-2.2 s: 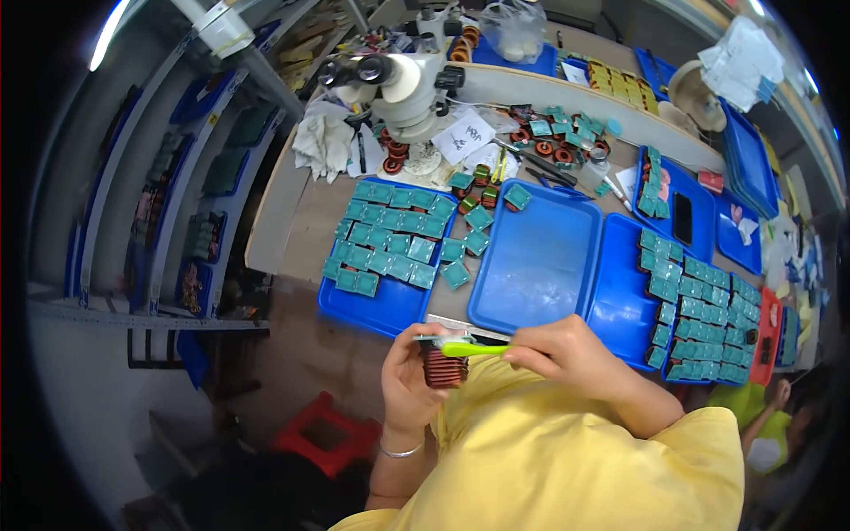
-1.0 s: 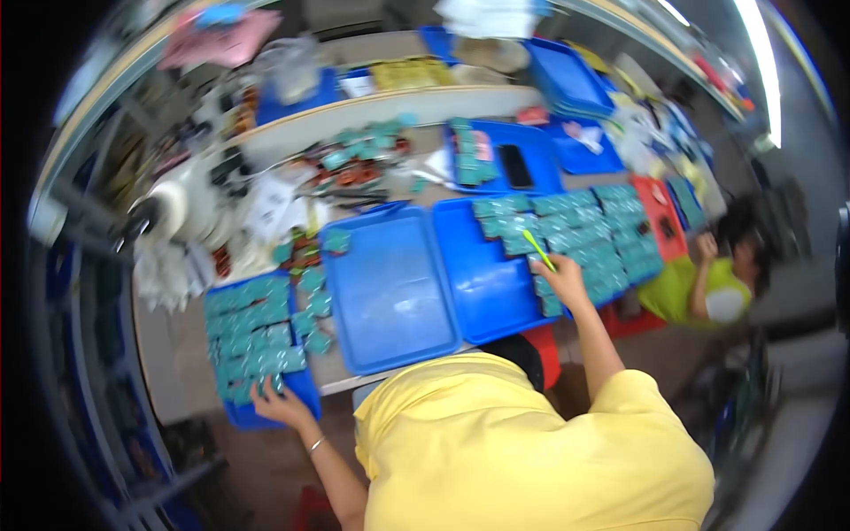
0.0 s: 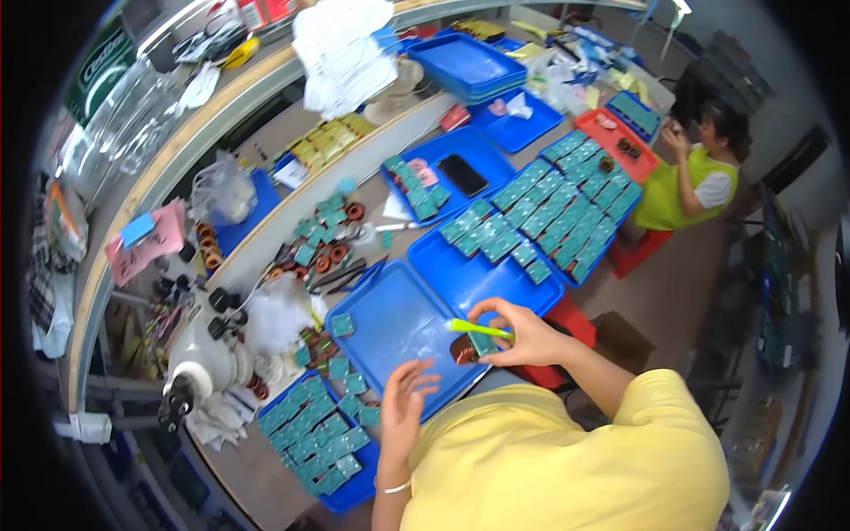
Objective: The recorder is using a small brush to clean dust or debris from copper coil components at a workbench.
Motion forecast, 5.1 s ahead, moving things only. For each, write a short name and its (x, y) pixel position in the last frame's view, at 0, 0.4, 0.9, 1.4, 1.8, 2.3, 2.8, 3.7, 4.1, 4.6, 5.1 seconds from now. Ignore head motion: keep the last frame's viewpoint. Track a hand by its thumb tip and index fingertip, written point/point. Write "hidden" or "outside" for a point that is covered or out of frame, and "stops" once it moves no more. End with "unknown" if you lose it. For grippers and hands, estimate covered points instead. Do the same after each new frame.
lime green brush: (481, 329) (429, 351) (477, 315) (469, 317) (461, 328) (437, 345) (443, 386) (439, 347) (441, 357) (473, 409) (416, 353)
copper coil on teal board: (474, 346) (412, 401) (418, 369) (450, 352) (437, 375) (425, 389) (399, 383) (425, 393) (431, 396) (416, 393) (413, 395)
left hand: (429, 391)/(415, 361) (401, 407)/(383, 372) (426, 381)/(389, 359) (439, 381)/(406, 336) (475, 393)/(405, 354) (453, 403)/(401, 376) (432, 396)/(379, 379) (469, 425)/(409, 384) (476, 428)/(413, 381) (464, 404)/(402, 384) (458, 406)/(395, 388)
right hand: (487, 357)/(479, 313) (452, 358)/(455, 351) (477, 317)/(482, 324) (487, 367)/(445, 319) (469, 396)/(432, 345) (460, 343)/(465, 327) (463, 363)/(468, 355) (470, 410)/(431, 352) (472, 420)/(435, 357) (493, 387)/(486, 372) (449, 405)/(411, 370)

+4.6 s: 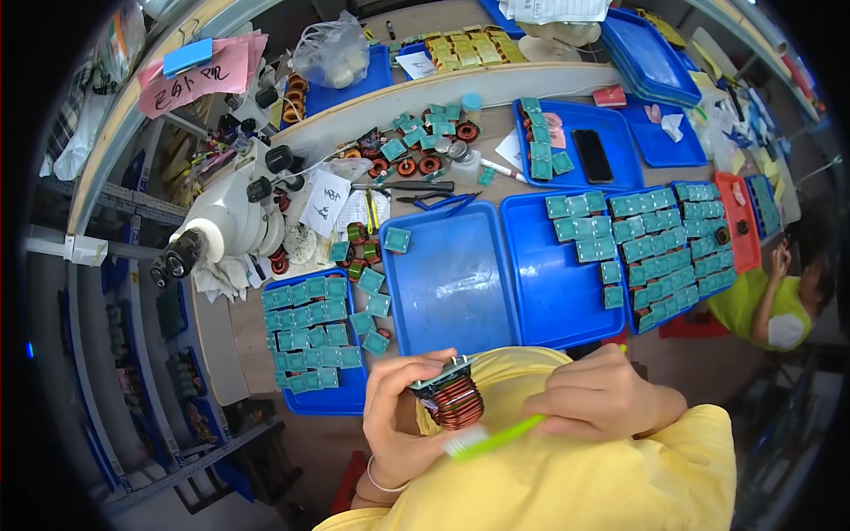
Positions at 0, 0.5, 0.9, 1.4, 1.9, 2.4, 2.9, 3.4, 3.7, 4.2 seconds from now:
lime green brush: (497, 438) (475, 346) (473, 318) (622, 277) (614, 283) (585, 292) (539, 329) (529, 322) (496, 370) (483, 355)
copper coil on teal board: (450, 396) (448, 398) (421, 356) (323, 232) (314, 237) (324, 239) stops
copper coil on teal board: (612, 297) (612, 297) (612, 297) (612, 297) (613, 294) (573, 311) (488, 380) (464, 376) (448, 370) (453, 403)
left hand: (490, 423)/(438, 370) (481, 420)/(429, 371) (448, 379)/(405, 332) (336, 236)/(312, 223) (325, 236)/(300, 227) (495, 343)/(504, 294) (497, 405)/(480, 357) (481, 399)/(449, 363) (466, 393)/(434, 358) (475, 437)/(435, 366)
right hand: (531, 429)/(533, 405) (476, 421)/(458, 362) (474, 376)/(461, 335) (616, 295)/(615, 291) (601, 302)/(624, 289) (571, 331)/(591, 275) (559, 351)/(560, 349) (550, 343)/(563, 338) (530, 406)/(530, 409) (474, 434)/(462, 360)

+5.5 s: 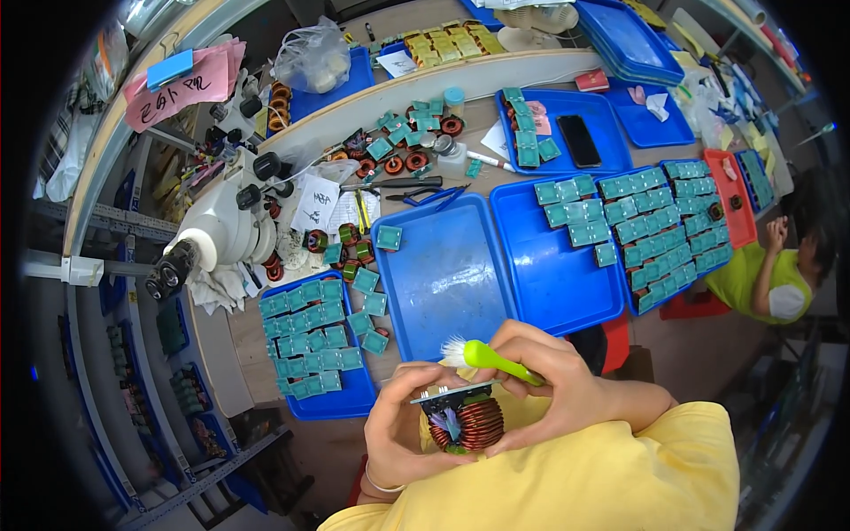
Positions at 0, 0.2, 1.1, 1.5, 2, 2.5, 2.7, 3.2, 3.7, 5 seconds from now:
lime green brush: (498, 362) (492, 382) (500, 301) (486, 319) (468, 386) (459, 431) (487, 293) (457, 338) (465, 341) (492, 349)
copper coil on teal board: (462, 418) (467, 420) (423, 382) (431, 387) (412, 391) (424, 385) (427, 392) (435, 395) (440, 402) (424, 371)
left hand: (482, 456)/(432, 374) (483, 454)/(441, 378) (447, 413)/(382, 334) (464, 421)/(411, 354) (457, 420)/(385, 379) (455, 408)/(395, 358) (444, 427)/(397, 359) (452, 439)/(403, 359) (466, 445)/(406, 369) (451, 395)/(393, 344)
right hand: (487, 452)/(477, 377) (489, 454)/(476, 377) (523, 323)/(523, 327) (525, 310)/(531, 300) (515, 374)/(515, 370) (506, 416)/(502, 408) (484, 410)/(478, 322) (461, 431)/(453, 356) (468, 434)/(463, 358) (533, 355)/(539, 343)

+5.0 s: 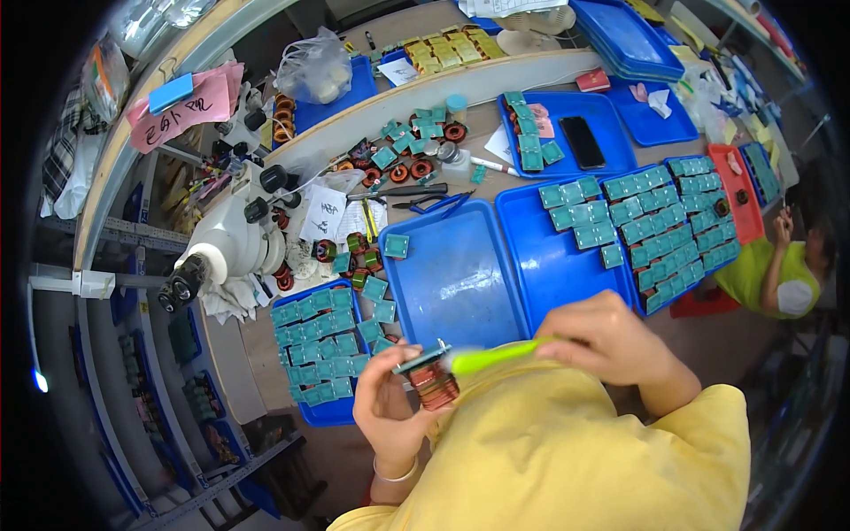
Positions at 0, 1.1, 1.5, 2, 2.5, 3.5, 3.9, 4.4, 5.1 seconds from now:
lime green brush: (497, 356) (576, 294) (629, 255) (604, 259) (519, 319) (482, 409) (487, 347) (492, 373) (524, 339)
copper coil on teal board: (430, 378) (368, 393) (361, 385) hidden hidden hidden (361, 391) stops
copper coil on teal board: (611, 256) (611, 256) (611, 256) (598, 280) (516, 377) (438, 379) (468, 419) (484, 433) (453, 401)
left hand: (457, 401)/(401, 352) (375, 390)/(357, 382) (364, 378)/(346, 374) (374, 356)/(359, 345) (514, 387)/(510, 352) (450, 385)/(417, 363) (506, 442)/(449, 386) (512, 456)/(449, 388) (476, 409)/(434, 393)
right hand: (536, 361)/(543, 349) (588, 306)/(584, 326) (613, 274)/(633, 261) (592, 289)/(609, 255) (531, 376)/(513, 302) (521, 401)/(527, 397) (500, 436)/(480, 364) (508, 459)/(493, 385) (554, 348)/(572, 331)

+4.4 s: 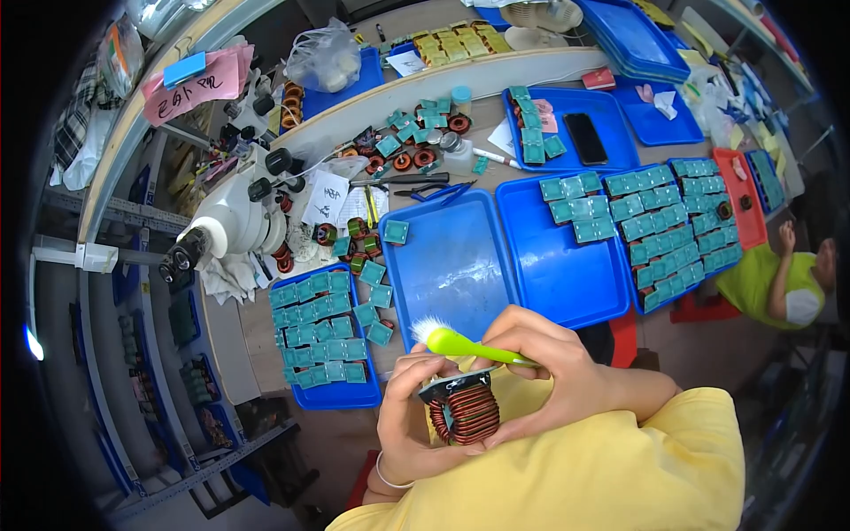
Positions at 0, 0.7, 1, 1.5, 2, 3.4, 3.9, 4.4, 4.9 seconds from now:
lime green brush: (475, 349) (512, 320) (483, 334) (489, 327) (466, 389) (508, 287) (494, 339) (552, 270) (580, 213)
copper coil on teal board: (461, 406) (432, 374) (404, 362) (419, 392) (427, 379) (410, 353) (378, 365) (304, 401) (290, 392)
left hand: (494, 439)/(432, 362) (460, 390)/(417, 367) (453, 383)/(378, 343) (457, 420)/(409, 353) (461, 400)/(407, 356) (450, 388)/(389, 336) (358, 366)/(393, 336) (311, 396)/(292, 395) (293, 392)/(276, 387)
right hand: (489, 441)/(475, 360) (542, 330)/(561, 314) (511, 346)/(525, 330) (511, 335)/(510, 338) (506, 381)/(519, 366) (535, 302)/(547, 296) (514, 353)/(518, 370) (568, 280)/(572, 309) (577, 244)/(588, 219)

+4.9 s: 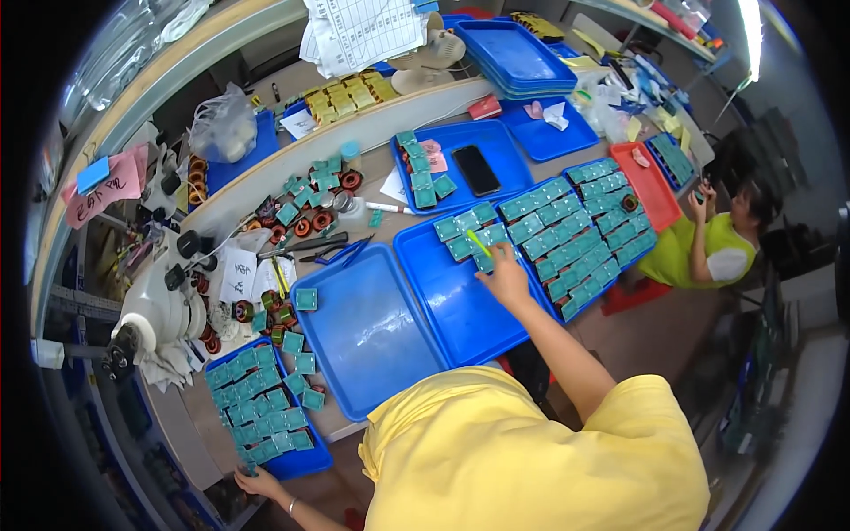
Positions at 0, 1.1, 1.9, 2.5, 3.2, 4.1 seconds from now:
lime green brush: (479, 244) (411, 346) (400, 428) (362, 381) (404, 377) (409, 367)
copper coil on teal board: (486, 262) (365, 394) (341, 414) (346, 407) (361, 425) (354, 435)
left hand: (252, 468)/(235, 466) (381, 418)/(358, 370) (359, 432)/(321, 397) (371, 422)/(326, 385) (409, 455)/(344, 404) (400, 449)/(339, 412)
right hand: (482, 275)/(489, 249) (433, 368)/(433, 357) (436, 427)/(449, 416) (398, 381)/(412, 377) (395, 448)/(364, 389) (434, 364)/(441, 372)

